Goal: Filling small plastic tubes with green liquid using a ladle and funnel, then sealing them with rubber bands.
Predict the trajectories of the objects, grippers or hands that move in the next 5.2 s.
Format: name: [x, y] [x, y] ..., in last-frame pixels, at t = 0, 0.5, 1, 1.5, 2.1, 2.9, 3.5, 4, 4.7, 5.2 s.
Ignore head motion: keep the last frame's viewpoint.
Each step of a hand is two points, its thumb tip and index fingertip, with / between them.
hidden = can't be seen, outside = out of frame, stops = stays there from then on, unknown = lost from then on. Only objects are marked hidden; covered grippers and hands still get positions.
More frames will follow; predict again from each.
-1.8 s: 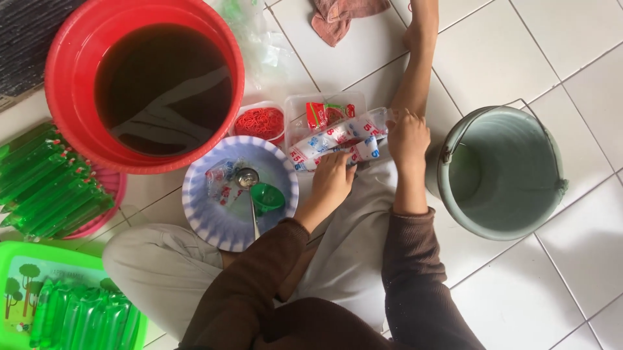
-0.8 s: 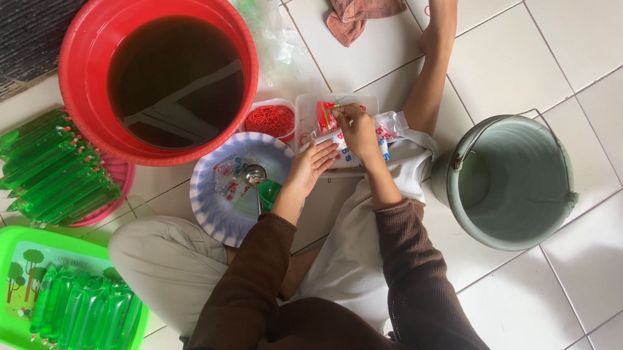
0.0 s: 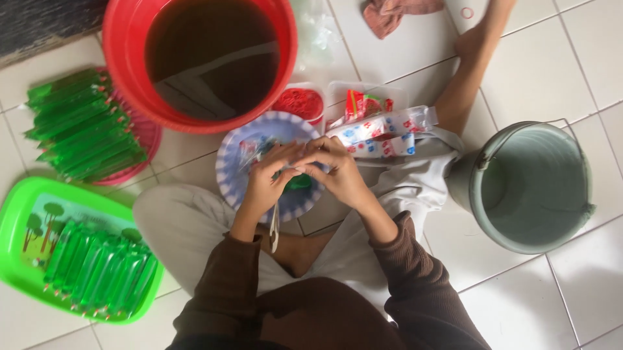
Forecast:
green plastic funnel: [300, 182] [291, 164] [274, 177] [266, 185] [270, 184] [277, 176] [235, 218] [165, 164] [179, 98] [211, 116]
metal ladle: [275, 212] [275, 212] [275, 212] [275, 212] [275, 212] [275, 212] [275, 212] [269, 195] [300, 157] [272, 60]
clear plastic tube sleeve: [295, 165] [237, 201] [244, 196] [241, 197] [250, 201] [252, 201] [214, 197] [179, 193] [207, 121] hidden
left hand: [301, 167]/[301, 145] [245, 196]/[246, 197] [252, 190]/[250, 192] [247, 194]/[247, 192] [255, 197]/[255, 192] [260, 197]/[258, 200] [243, 202]/[208, 185] [201, 172]/[133, 157] [205, 115]/[167, 90] [219, 128]/[194, 108]
right hand: [298, 169]/[296, 164] [299, 180]/[300, 173] [289, 196]/[294, 199] [286, 197]/[284, 204] [286, 201]/[287, 205] [297, 191]/[300, 192] [273, 218]/[257, 222] [270, 231]/[264, 230] [315, 174]/[323, 162] [294, 71]/[309, 75]

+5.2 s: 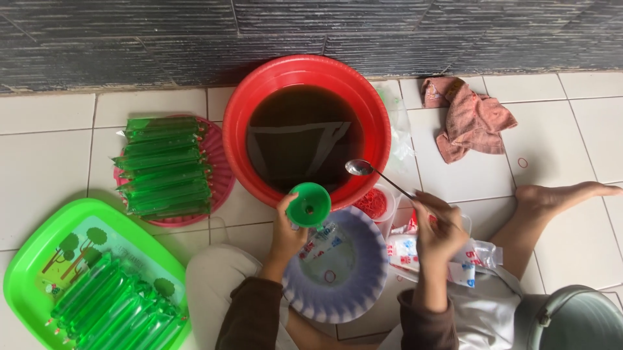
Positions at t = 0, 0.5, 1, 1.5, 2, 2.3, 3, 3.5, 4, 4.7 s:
green plastic funnel: [308, 205] [308, 205] [308, 213] [325, 253] [328, 269] [336, 263] [311, 238] [300, 240] [301, 252] [320, 278]
metal ladle: [390, 183] [379, 142] [372, 188] [382, 241] [388, 321] [385, 332] [398, 223] [378, 166] [384, 184] [404, 279]
left hand: [307, 215]/[293, 193] [306, 213]/[294, 193] [305, 224]/[292, 198] [325, 270]/[287, 236] [315, 284]/[265, 256] [315, 275]/[264, 247] [318, 251]/[237, 222] [302, 246]/[242, 225] [310, 263]/[242, 236] [317, 298]/[258, 271]
right hand: [412, 200]/[425, 208] [388, 147]/[397, 156] [403, 188]/[406, 203] [424, 248]/[428, 264] outside outside [400, 248]/[405, 253] [380, 180]/[381, 185] [390, 189]/[402, 193] [423, 300]/[444, 302]

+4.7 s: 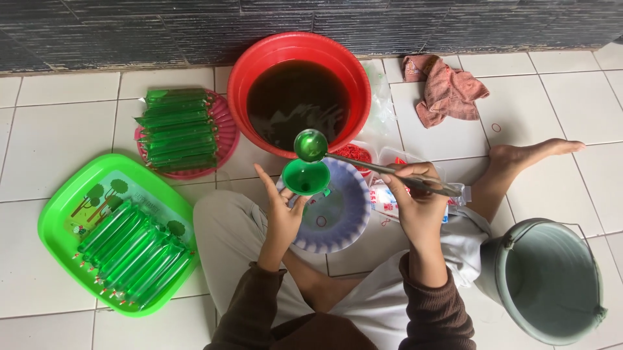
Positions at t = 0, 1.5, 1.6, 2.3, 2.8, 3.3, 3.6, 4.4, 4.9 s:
green plastic funnel: [306, 177] [298, 174] [304, 179] [311, 187] [303, 178] [308, 188] [307, 188] [291, 168] [302, 170]
metal ladle: [370, 167] [367, 124] [365, 119] [355, 105] [367, 116] [382, 185] [385, 212] [361, 123] [355, 105]
left hand: [304, 195]/[256, 167] [294, 186]/[250, 157] [301, 189]/[258, 156] [307, 192]/[280, 152] [304, 187]/[266, 153] [308, 204]/[263, 165] [307, 202]/[264, 162] [294, 177]/[253, 145] [300, 183]/[288, 157]
right hand: [383, 175]/[398, 174] [368, 137]/[371, 141] [368, 132]/[367, 137] [358, 116]/[364, 114] [380, 123]/[388, 123] [403, 201]/[420, 201] [400, 236]/[415, 242] [366, 132]/[371, 133] [358, 113]/[360, 111]

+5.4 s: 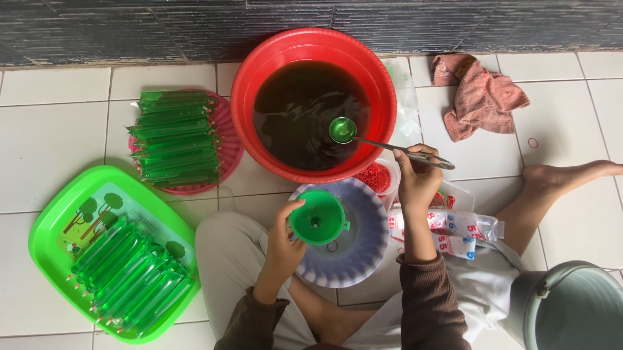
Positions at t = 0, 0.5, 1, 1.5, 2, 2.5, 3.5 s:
green plastic funnel: [316, 217] [314, 234] [323, 252] [325, 258] [326, 258] [324, 255] [316, 211]
metal ladle: [386, 146] [410, 216] [440, 298] [449, 308] [464, 340] [462, 345] [375, 142]
left hand: [311, 225]/[301, 203] [310, 247]/[290, 210] [320, 265]/[298, 228] [321, 270]/[302, 233] [322, 271]/[307, 232] [318, 268]/[305, 230] [311, 223]/[299, 186]
right hand: [398, 150]/[413, 152] [426, 224]/[453, 227] [446, 309]/[482, 319] [463, 326]/[502, 340] outside outside [377, 154]/[384, 154]

